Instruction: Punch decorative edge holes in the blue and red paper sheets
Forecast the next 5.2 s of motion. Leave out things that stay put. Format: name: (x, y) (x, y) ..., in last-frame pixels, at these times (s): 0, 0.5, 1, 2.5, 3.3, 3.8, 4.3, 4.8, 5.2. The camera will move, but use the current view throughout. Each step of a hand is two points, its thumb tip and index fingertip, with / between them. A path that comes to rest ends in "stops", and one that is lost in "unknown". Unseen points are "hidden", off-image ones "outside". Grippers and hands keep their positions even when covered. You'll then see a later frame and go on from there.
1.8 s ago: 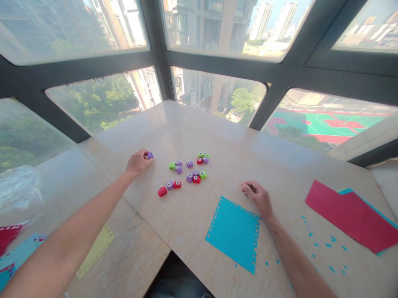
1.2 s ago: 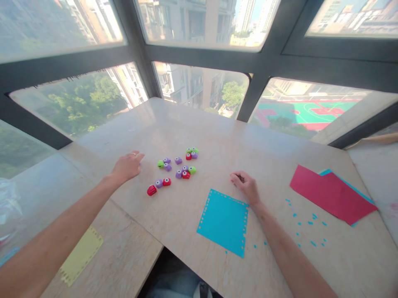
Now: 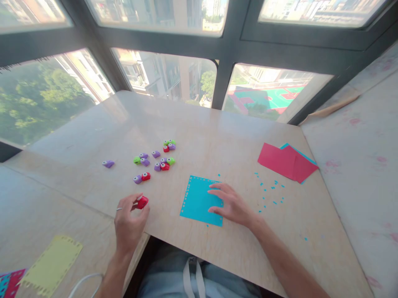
red craft punch: (142, 202) (186, 208) (192, 208) (206, 205) (197, 206) (196, 205) (207, 202) (209, 206) (206, 208)
blue paper sheet with punched edges: (203, 199) (205, 197) (208, 197) (210, 197) (207, 199) (228, 188) (232, 189) (230, 190) (234, 192)
left hand: (146, 203)/(143, 196) (186, 210)/(189, 200) (195, 212)/(196, 198) (212, 207)/(206, 198) (202, 210)/(199, 201) (204, 208)/(203, 198) (209, 207)/(213, 196) (211, 210)/(215, 200) (208, 212)/(211, 206)
right hand: (211, 208)/(209, 194) (216, 201)/(208, 195) (224, 209)/(218, 208) (224, 212)/(220, 199) (213, 192)/(216, 189) (237, 197)/(238, 190) (240, 200)/(243, 190) (240, 201)/(246, 189) (242, 204)/(251, 192)

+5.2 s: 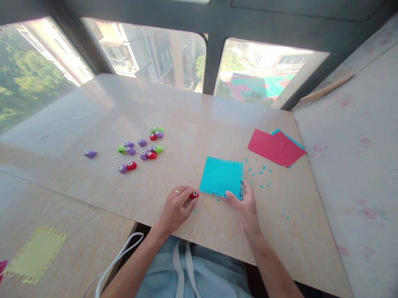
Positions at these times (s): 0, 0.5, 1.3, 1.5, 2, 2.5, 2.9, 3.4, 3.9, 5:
red craft punch: (194, 195) (195, 191) (197, 187) (196, 185) (200, 179) stops
blue paper sheet with punched edges: (222, 178) (222, 182) (227, 185) (229, 189) (230, 194) (228, 193) (226, 195) (225, 197) stops
left hand: (194, 198)/(198, 193) (196, 194)/(198, 189) (196, 191)/(200, 184) (195, 189)/(200, 181) (196, 183)/(204, 177) (196, 183)/(203, 176) (197, 183)/(203, 176) (199, 183)/(203, 176) (198, 182)/(200, 174) (204, 173)/(195, 183)
right hand: (228, 189)/(238, 177) (239, 202)/(242, 191) (225, 173)/(230, 174) (228, 177)/(228, 176) (230, 181)/(228, 182) (228, 182)/(228, 181) (227, 184)/(227, 183) (226, 186)/(228, 184) stops

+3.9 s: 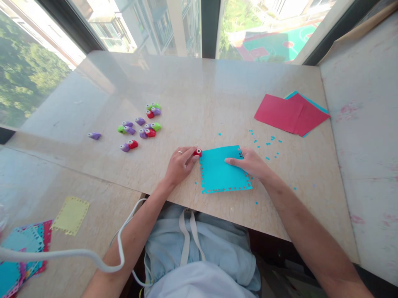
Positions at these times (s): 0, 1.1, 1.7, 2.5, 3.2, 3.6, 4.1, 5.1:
left hand: (196, 156)/(198, 148) (202, 147)/(195, 158) (203, 148)/(194, 159) (205, 150)/(193, 158) (206, 154)/(194, 155) (204, 156)/(195, 155) (200, 158)/(195, 156) (202, 147)/(190, 155)

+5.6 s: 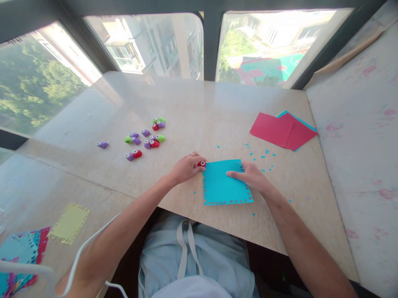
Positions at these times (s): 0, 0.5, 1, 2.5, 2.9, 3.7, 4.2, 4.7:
left hand: (204, 169)/(207, 163) (203, 168)/(206, 163) (202, 168)/(206, 163) (202, 167)/(203, 162) (202, 167)/(204, 162) (200, 166)/(202, 160) (200, 166)/(202, 159) (198, 178)/(203, 172)
right hand: (227, 172)/(230, 170) (226, 171)/(227, 169) (224, 171)/(225, 168) (228, 167)/(228, 168) (227, 167)/(227, 168) (231, 165)/(232, 166) (232, 167)/(233, 168) (231, 173)/(232, 176)

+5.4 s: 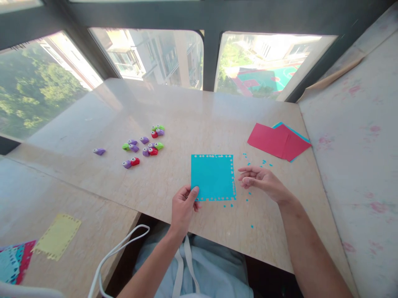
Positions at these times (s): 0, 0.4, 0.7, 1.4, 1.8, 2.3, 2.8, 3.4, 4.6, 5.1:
red craft punch: hidden hidden hidden hidden (194, 173) (219, 171) (302, 188) (298, 188) stops
blue paper sheet with punched edges: (213, 177) (197, 176) (198, 176) (188, 192) (162, 179) (168, 176) (183, 182) (213, 198) (222, 180) (223, 180)
left hand: (200, 187)/(200, 191) (191, 195)/(189, 197) (196, 196)/(196, 197) (171, 196)/(173, 203) (148, 190)/(152, 190) (158, 186)/(157, 187) (173, 190)/(171, 190) (197, 188)/(198, 190) (133, 165)/(133, 159) (128, 167)/(125, 162)
right hand: (242, 180)/(236, 172) (226, 193)/(220, 188) (221, 184)/(219, 188) (218, 180)/(213, 184) (199, 180)/(195, 169) (219, 175)/(220, 169) (297, 185)/(304, 184) (250, 190)/(235, 181) (230, 173)/(228, 170) (231, 173)/(229, 171)

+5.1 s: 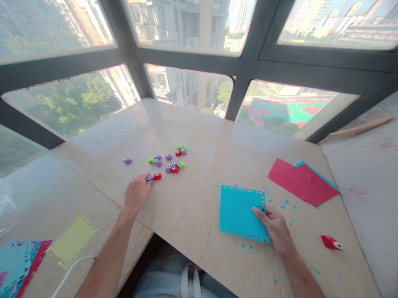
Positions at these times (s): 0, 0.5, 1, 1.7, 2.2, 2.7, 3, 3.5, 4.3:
purple craft punch: (149, 178) (155, 188) (199, 202) (201, 201) (210, 203) (212, 201) (214, 195) stops
left hand: (151, 180)/(149, 175) (162, 189)/(157, 185) (195, 197)/(202, 203) (198, 194)/(205, 194) (211, 203)/(213, 198) (217, 205)/(217, 198) (218, 199)/(219, 195) (215, 197)/(217, 192) (214, 197)/(216, 192)
right hand: (255, 208)/(250, 205) (255, 208)/(251, 205) (255, 208)/(251, 205) (255, 208)/(250, 205) (254, 209)/(250, 206) (255, 209)/(250, 208) (253, 209)/(248, 208) (252, 211)/(247, 211) (251, 210)/(245, 212)

